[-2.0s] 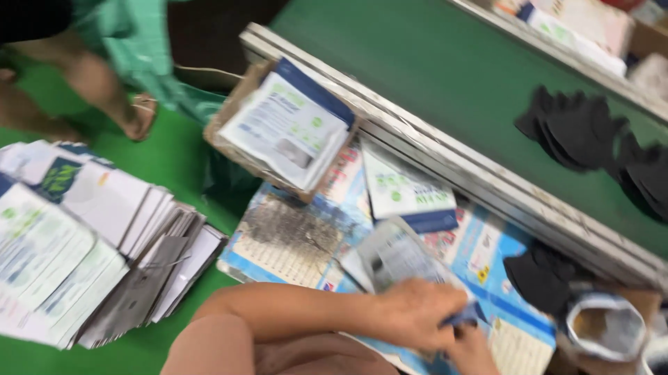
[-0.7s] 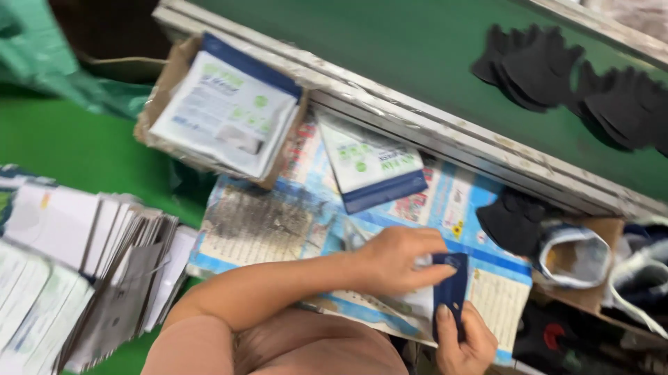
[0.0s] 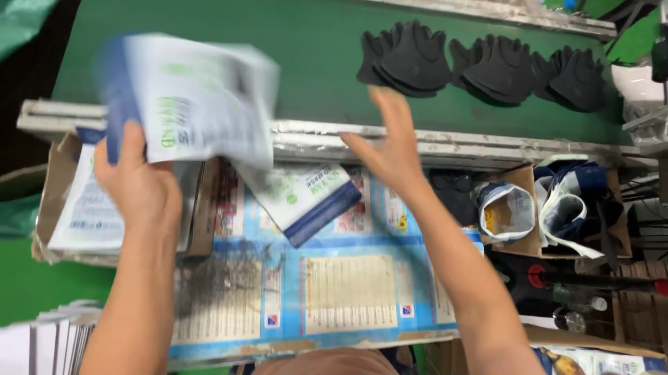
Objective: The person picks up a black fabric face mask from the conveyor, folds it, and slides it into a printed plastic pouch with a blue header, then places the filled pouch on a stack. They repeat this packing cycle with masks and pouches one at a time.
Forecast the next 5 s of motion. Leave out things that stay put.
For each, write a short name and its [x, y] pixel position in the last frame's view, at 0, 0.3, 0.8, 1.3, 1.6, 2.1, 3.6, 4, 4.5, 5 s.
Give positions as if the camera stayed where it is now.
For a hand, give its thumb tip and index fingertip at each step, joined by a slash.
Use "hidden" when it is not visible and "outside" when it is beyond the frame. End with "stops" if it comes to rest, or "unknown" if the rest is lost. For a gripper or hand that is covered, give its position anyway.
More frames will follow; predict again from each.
white mask pouch with blue header: [188, 99] [65, 23] hidden hidden hidden hidden hidden hidden hidden hidden
white mask pouch with blue header: [301, 196] [301, 196] [301, 196] [301, 196] [301, 196] [301, 196] [332, 261] [353, 307] [354, 306] [345, 289]
bunch of black face masks: [405, 59] [406, 55] [341, 247] [370, 291] [344, 295] [350, 289] hidden hidden hidden hidden
left hand: [143, 128]/[139, 129] [213, 204]/[210, 195] [331, 264]/[327, 223] [319, 303]/[337, 265] [338, 309]/[347, 288] [317, 267]/[330, 252] [364, 298]/[361, 285] [383, 311]/[377, 267] [371, 294]/[366, 288] [347, 266]/[343, 259]
right hand: [350, 140]/[373, 100] [379, 79]/[392, 50] [362, 272]/[368, 231] [371, 305]/[377, 270] [352, 302]/[348, 270] [361, 292]/[357, 266] [360, 298]/[356, 278] [374, 311]/[368, 304] [378, 302]/[378, 297] [394, 304]/[395, 311]

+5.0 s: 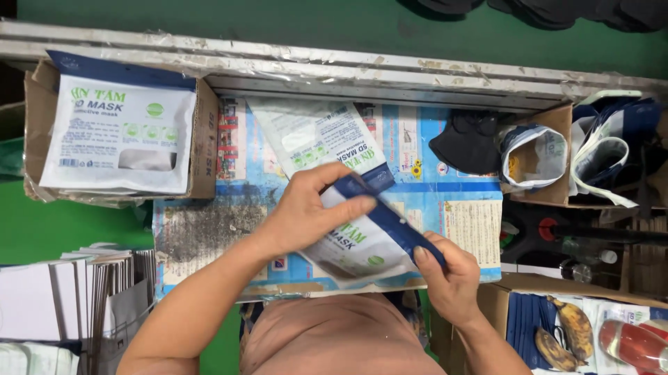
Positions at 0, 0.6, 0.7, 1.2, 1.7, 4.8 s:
white mask pouch with blue header: [363, 234] outside outside outside hidden hidden
white mask pouch with blue header: [324, 141] [324, 141] [324, 141] [324, 141] [324, 141] [307, 339]
bunch of black face masks: [449, 6] [449, 6] outside [360, 177] [373, 231] hidden
left hand: [366, 208]/[362, 200] [159, 65]/[160, 59] [202, 105]/[202, 96] [342, 190]/[338, 177] [345, 269]/[366, 214] [386, 288]/[384, 264]
right hand: [415, 252]/[415, 259] outside outside [386, 205]/[397, 158] [378, 256]/[387, 221] unknown

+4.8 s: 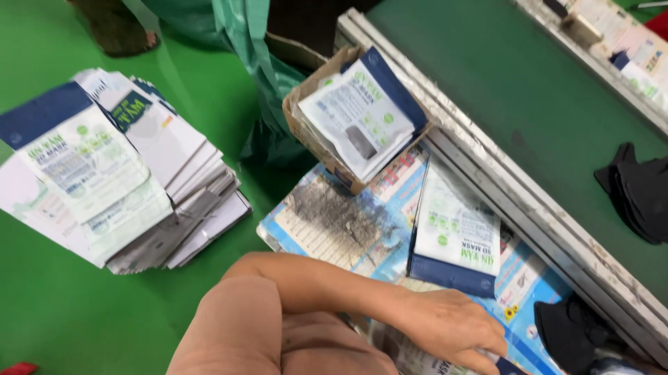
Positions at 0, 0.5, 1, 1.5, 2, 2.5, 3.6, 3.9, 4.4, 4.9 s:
white mask pouch with blue header: [433, 354] [425, 352] [448, 345] [493, 260] [510, 8] hidden hidden hidden hidden hidden
white mask pouch with blue header: [457, 231] [457, 231] [457, 231] [457, 231] [457, 231] [457, 231] [457, 231] [457, 231] [463, 240] [506, 260]
bunch of black face masks: [637, 196] [637, 196] [637, 196] [637, 196] [660, 204] [486, 298] outside [426, 349] [491, 341] [476, 335]
left hand: outside/[491, 360] outside/[477, 366] [493, 366]/[489, 354] [505, 235]/[498, 214] [432, 165]/[433, 158] [475, 298]/[480, 278] [431, 353]/[472, 363] [437, 324]/[470, 321] [447, 283]/[452, 280] [484, 279]/[486, 278]

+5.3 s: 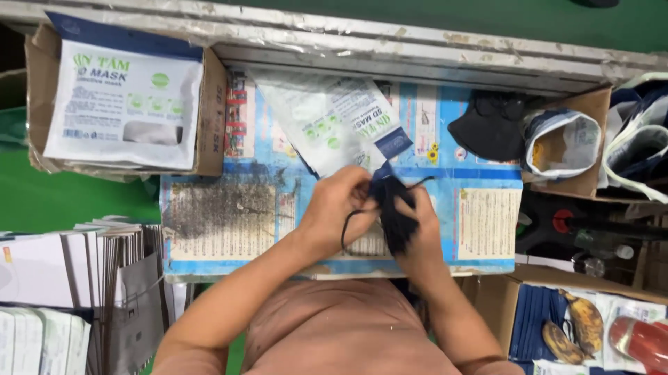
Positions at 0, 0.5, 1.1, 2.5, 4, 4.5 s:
white mask pouch with blue header: [360, 156] [374, 230] [367, 222] outside hidden hidden
white mask pouch with blue header: [308, 115] [308, 115] [308, 115] [308, 115] [335, 109] [363, 124]
bunch of black face masks: hidden hidden hidden [338, 93] [405, 199] [416, 175]
left hand: [376, 212]/[373, 198] [418, 254]/[412, 206] [387, 216]/[382, 211] [322, 92]/[315, 58] [355, 161]/[358, 154] [377, 160]/[376, 157]
right hand: [387, 221]/[386, 202] [391, 271]/[388, 231] [404, 241]/[407, 240] [376, 119]/[376, 107] [406, 199]/[420, 179] [401, 182]/[409, 163]

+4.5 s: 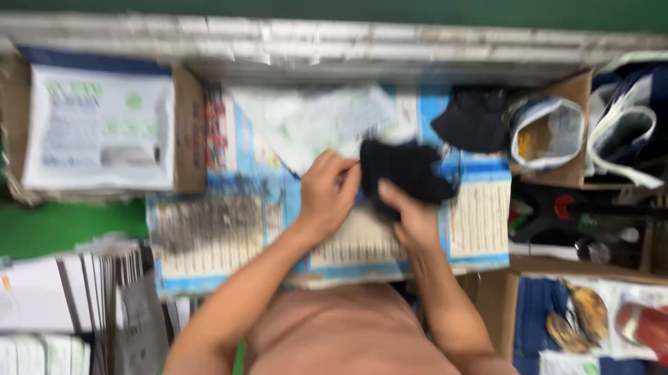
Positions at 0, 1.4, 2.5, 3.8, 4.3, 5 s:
white mask pouch with blue header: [339, 135] [367, 243] outside hidden hidden hidden
bunch of black face masks: hidden hidden outside [365, 240] [375, 272] [423, 190]
left hand: [360, 168]/[358, 165] [383, 226]/[370, 221] [212, 115]/[214, 103] [351, 267]/[353, 240] [358, 259]/[389, 242] [362, 183]/[361, 183]
right hand: [388, 185]/[396, 164] [389, 228]/[391, 229] outside [377, 258]/[376, 232] [381, 250]/[375, 210] [400, 204]/[400, 191]

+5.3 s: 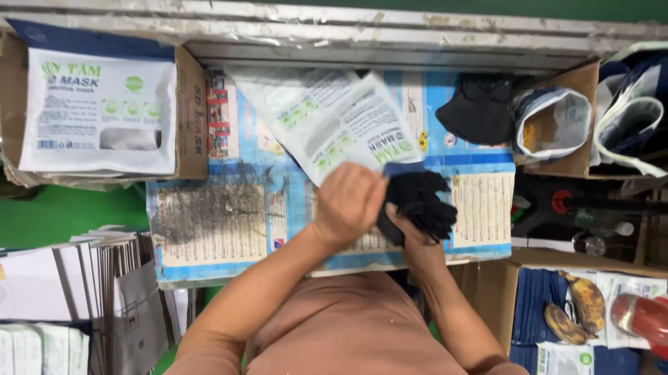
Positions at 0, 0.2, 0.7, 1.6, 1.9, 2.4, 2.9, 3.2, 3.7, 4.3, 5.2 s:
white mask pouch with blue header: [365, 141] [355, 144] [360, 223] [379, 252] [373, 246] [240, 63] outside hidden hidden hidden hidden
bunch of black face masks: outside outside outside outside outside outside outside [328, 131] [410, 216] [361, 248] [393, 205]
left hand: [378, 175]/[371, 174] [385, 207]/[379, 204] [413, 264]/[413, 252] [408, 246]/[394, 238] [377, 223]/[373, 210] [161, 16]/[136, 28] [227, 118]/[222, 100] [280, 138]/[276, 120] [290, 206]/[338, 176] [344, 248]/[352, 220] [339, 158]/[340, 156]
right hand: [391, 209]/[389, 203] [394, 212]/[396, 203] [396, 222]/[389, 222] [404, 248]/[405, 245] [413, 249]/[417, 246] [369, 72]/[371, 47] outside [332, 184]/[330, 100] [399, 252]/[405, 217] [365, 246]/[361, 204] [385, 201]/[395, 178]

